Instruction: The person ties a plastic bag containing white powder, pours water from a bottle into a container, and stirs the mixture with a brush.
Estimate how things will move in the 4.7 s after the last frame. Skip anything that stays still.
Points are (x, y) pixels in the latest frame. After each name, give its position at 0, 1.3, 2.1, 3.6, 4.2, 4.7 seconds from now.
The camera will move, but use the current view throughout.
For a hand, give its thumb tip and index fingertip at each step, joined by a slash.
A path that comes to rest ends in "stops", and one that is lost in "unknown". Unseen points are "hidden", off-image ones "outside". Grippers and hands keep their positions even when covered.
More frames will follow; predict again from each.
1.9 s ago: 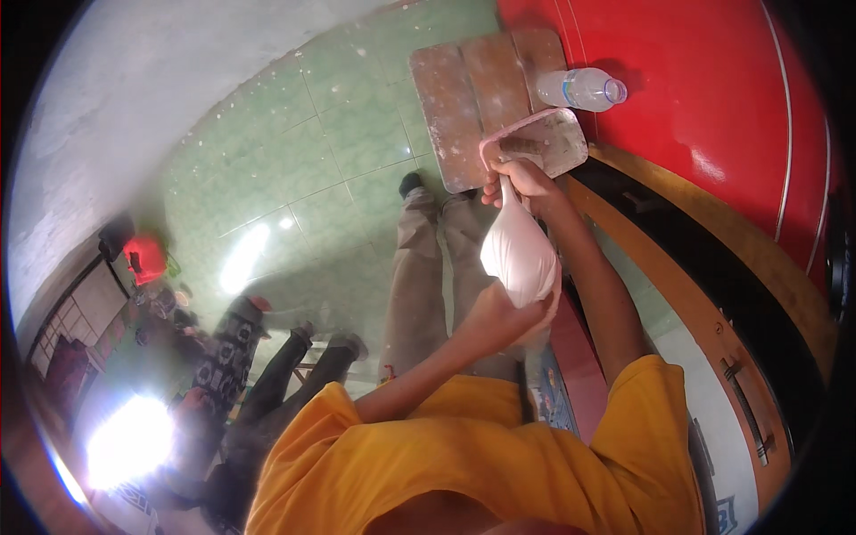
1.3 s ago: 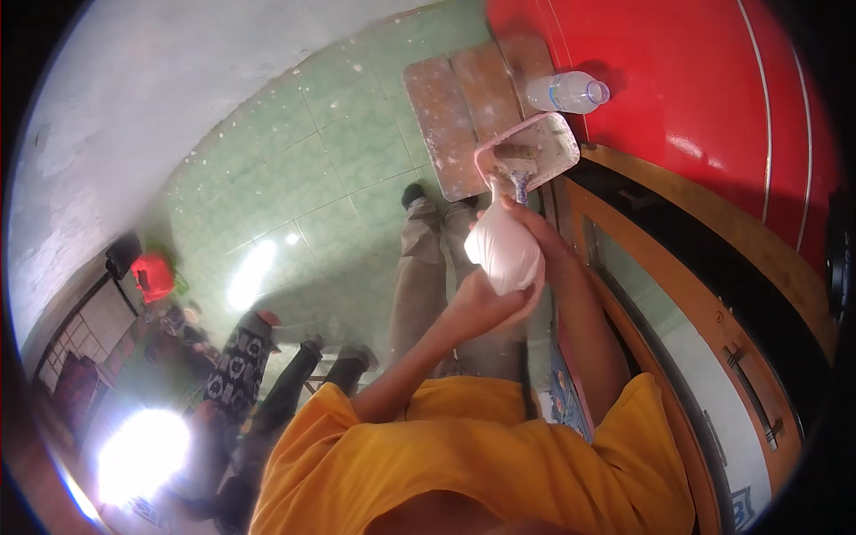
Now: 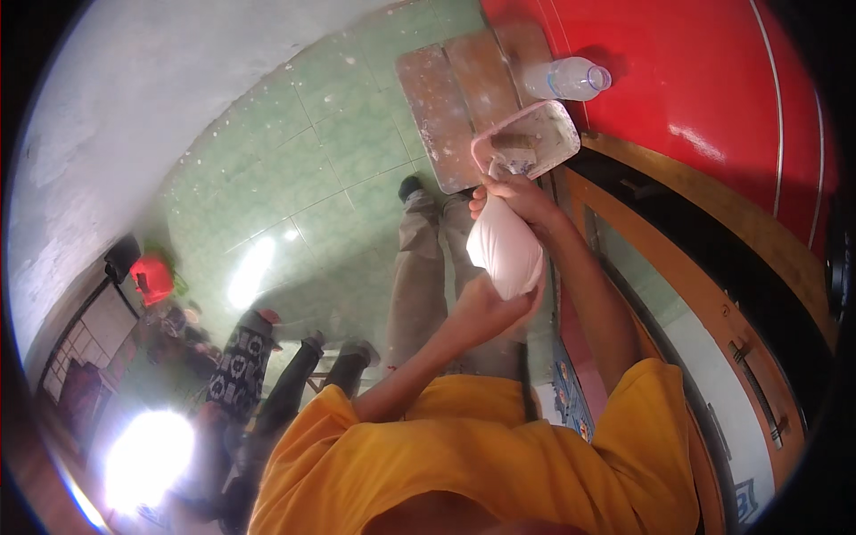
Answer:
plastic bag of white powder: (506, 246) (498, 249) (418, 135) (460, 90) stops
clear plastic water bottle: (566, 79) (566, 79) (566, 79) (566, 79) (566, 79) (592, 112)
left hand: (532, 289)/(530, 278) (522, 300)/(523, 286) (437, 170)/(443, 125) (446, 105)/(433, 58) (463, 159)/(446, 147) (484, 162)/(473, 159)
right hand: (483, 173)/(481, 185) (487, 150)/(479, 164) (482, 96)/(445, 153) (477, 107)/(486, 109) (542, 81)/(586, 73) (558, 115)/(607, 102)

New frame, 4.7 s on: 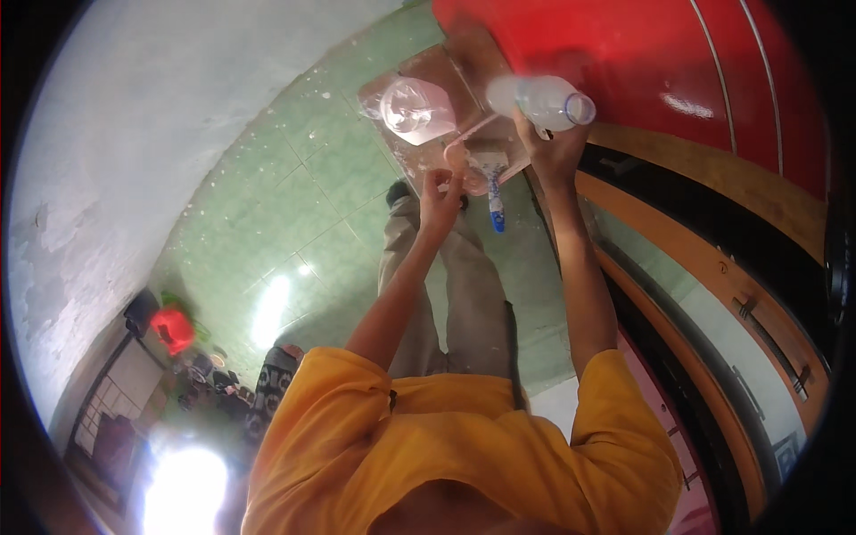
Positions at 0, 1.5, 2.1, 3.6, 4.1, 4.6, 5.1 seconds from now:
clear plastic water bottle: (542, 100) (490, 181) (495, 188) (502, 182) (506, 183) (518, 196) (532, 153)
pink rectangular plastic container: (487, 151) (494, 156) (497, 157) (499, 157) (501, 161) (485, 166) (438, 153)
blue-handled paintbrush: (494, 187) (458, 188) (462, 183) (463, 182) (471, 183) (456, 192) (439, 177)
left hand: (458, 171)/(448, 170) (436, 149)/(434, 145) (437, 149)/(435, 147) (448, 145)/(435, 148) (447, 150)/(436, 154) (429, 157)/(422, 155) (404, 153)/(405, 134)
right hand: (511, 111)/(557, 87) (486, 203)/(504, 158) (489, 205)/(507, 161) (492, 201)/(513, 162) (494, 198)/(516, 160) (499, 207)/(526, 167) (511, 155)/(553, 129)

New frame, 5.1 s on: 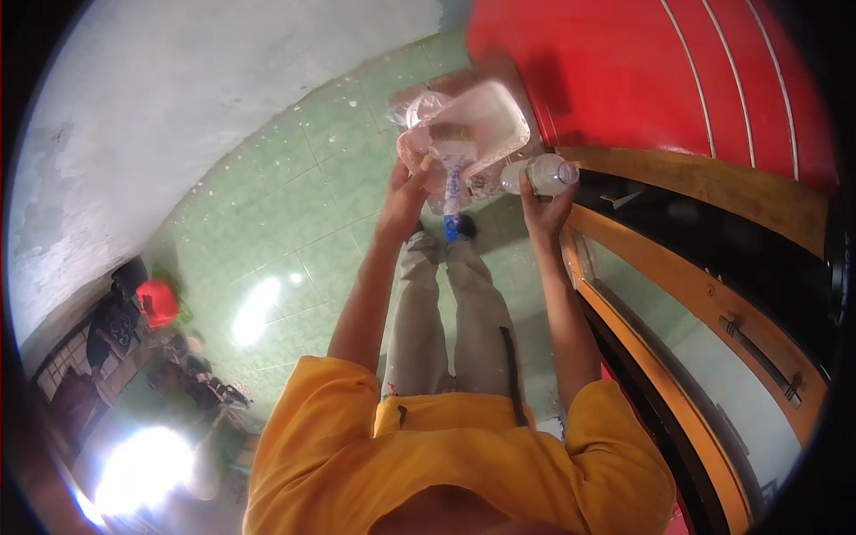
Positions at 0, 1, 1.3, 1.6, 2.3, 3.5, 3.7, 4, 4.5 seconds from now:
clear plastic water bottle: (540, 175) (540, 155) stops
pink rectangular plastic container: (465, 135) (439, 96) (434, 91) (432, 102) (249, 56) outside outside outside outside
blue-handled paintbrush: (453, 183) (449, 153) (451, 165) (472, 164) (180, 104) outside outside outside outside
left hand: (426, 155)/(428, 141) (419, 157)/(417, 114) (398, 164)/(405, 118) (384, 196)/(380, 123) (198, 154)/(232, 86) (151, 66)/(197, 27) (152, 55)/(194, 20) (150, 45)/(190, 15) (129, 61)/(176, 29)
right hand: (521, 175)/(562, 157) (523, 159)/(564, 141) (485, 239)/(545, 183) (513, 190)/(519, 162) (180, 65)/(201, 56) outside outside outside outside

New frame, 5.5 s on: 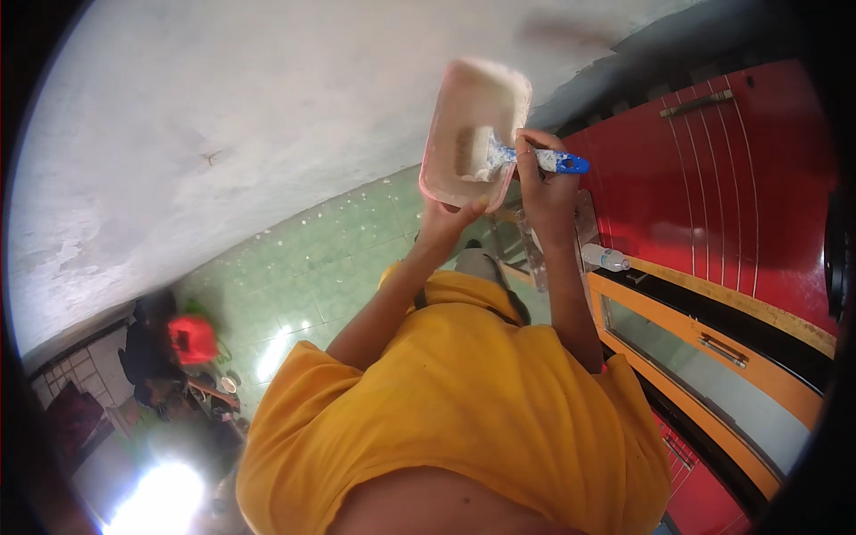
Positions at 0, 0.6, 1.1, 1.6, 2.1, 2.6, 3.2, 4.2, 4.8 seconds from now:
pink rectangular plastic container: (473, 134) (459, 157) (455, 160) (460, 162) (459, 160) (456, 154) (461, 157) (460, 155) (458, 149)
blue-handled paintbrush: (511, 156) (506, 164) (498, 180) (478, 178) (492, 155) (472, 179) (492, 156) (480, 154) (481, 169)
left hand: (483, 197)/(459, 156) (425, 174)/(451, 161) (422, 172)/(445, 169) (425, 171)/(447, 173) (419, 171)/(443, 164) (415, 164)/(442, 158) (420, 165)/(448, 163) (424, 163)/(445, 153) (419, 159)/(443, 157)
right hand: (522, 141)/(524, 132) (501, 148)/(509, 152) (489, 158)/(499, 163) (479, 158)/(488, 164) (485, 147)/(497, 154) (475, 158)/(484, 163) (488, 148)/(496, 152) (481, 145)/(489, 150) (479, 147)/(490, 151)

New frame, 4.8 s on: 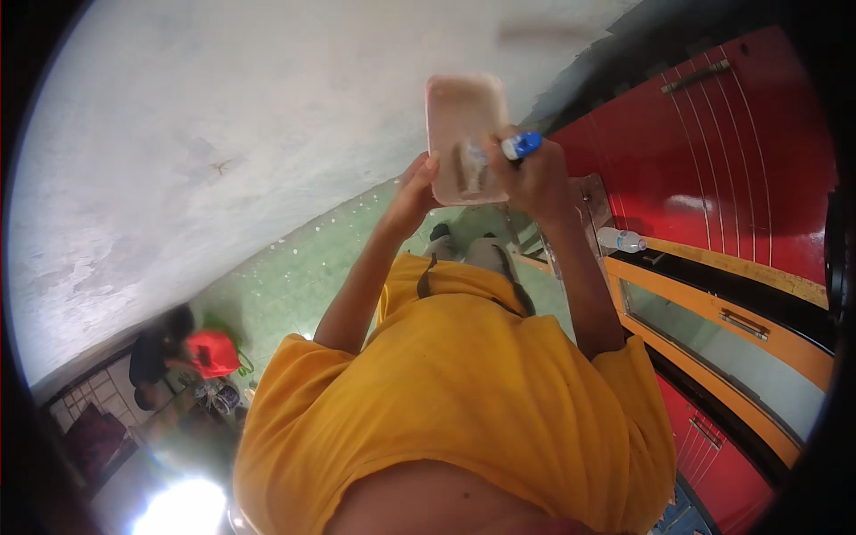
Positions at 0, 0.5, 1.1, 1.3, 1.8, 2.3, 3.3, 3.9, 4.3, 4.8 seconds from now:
blue-handled paintbrush: (494, 155) (505, 123) (484, 146) (503, 132) (483, 147) (507, 134) (497, 163) (517, 137) (535, 148) (493, 151)
left hand: (431, 151)/(454, 148) (433, 155)/(455, 150) (432, 161)/(455, 155) (428, 160)/(457, 153) (433, 155)/(457, 151) (425, 150)/(454, 145) (436, 155)/(461, 152) (433, 166)/(456, 158) (420, 170)/(452, 155) (427, 165)/(455, 153)
right hand: (490, 133)/(501, 137) (500, 118)/(509, 121) (483, 127)/(497, 136) (494, 118)/(508, 127) (483, 124)/(497, 132) (498, 118)/(513, 129) (495, 138)/(510, 149) (511, 120)/(525, 132) (528, 119)/(542, 136) (501, 124)/(513, 132)

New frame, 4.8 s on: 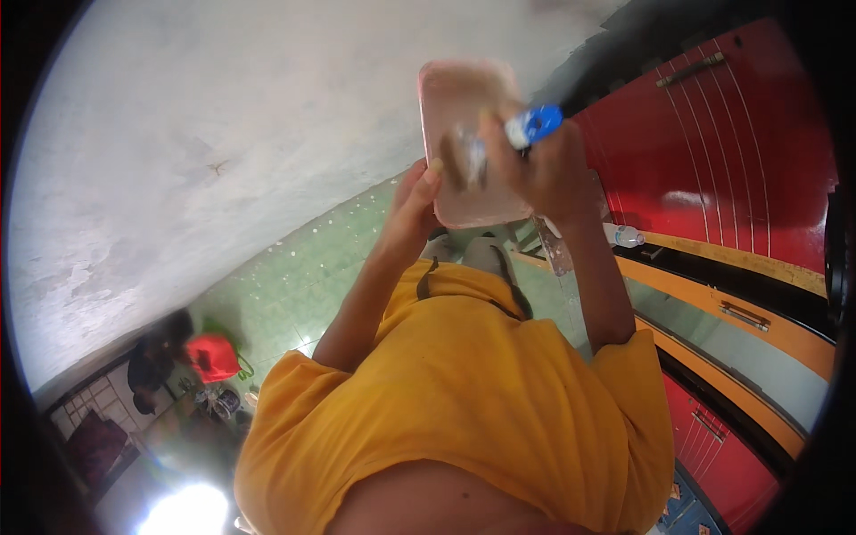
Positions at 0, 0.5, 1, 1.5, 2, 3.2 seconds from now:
blue-handled paintbrush: (491, 144) (515, 139) (485, 150) (496, 119) (501, 132) (545, 132)
right hand: (498, 117)/(511, 126) (505, 116)/(519, 124) (483, 123)/(501, 134) (489, 108)/(505, 118) (489, 110)/(502, 122) (566, 107)/(556, 123)

